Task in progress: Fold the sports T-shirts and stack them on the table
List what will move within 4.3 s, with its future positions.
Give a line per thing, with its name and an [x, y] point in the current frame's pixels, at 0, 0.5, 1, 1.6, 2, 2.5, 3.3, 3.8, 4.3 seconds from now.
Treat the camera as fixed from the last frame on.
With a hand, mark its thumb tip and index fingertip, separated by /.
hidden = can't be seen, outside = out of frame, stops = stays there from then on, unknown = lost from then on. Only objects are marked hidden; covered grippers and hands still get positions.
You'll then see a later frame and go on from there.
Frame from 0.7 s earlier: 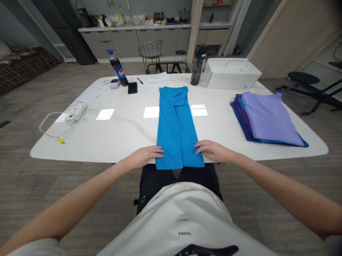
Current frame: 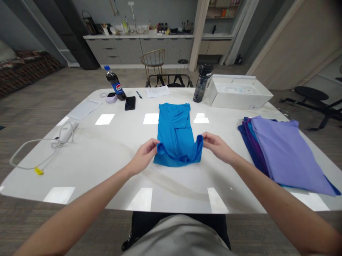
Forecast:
bright blue sports T-shirt: [176, 135] [175, 131] [178, 125] [176, 124] [175, 124] [175, 120] [178, 160] [178, 162] [202, 175]
left hand: [159, 146]/[161, 147] [165, 128]/[162, 125] [162, 107]/[162, 106] [167, 101]/[167, 97] [170, 110]/[169, 106] [174, 134]/[172, 126] [159, 188]/[163, 189] [164, 135]/[158, 130] [185, 149]/[187, 146]
right hand: [199, 141]/[198, 143] [184, 129]/[189, 129] [193, 108]/[194, 109] [185, 101]/[186, 99] [180, 109]/[182, 106] [179, 130]/[181, 123] [205, 183]/[205, 185] [189, 135]/[195, 132] [235, 161]/[234, 164]

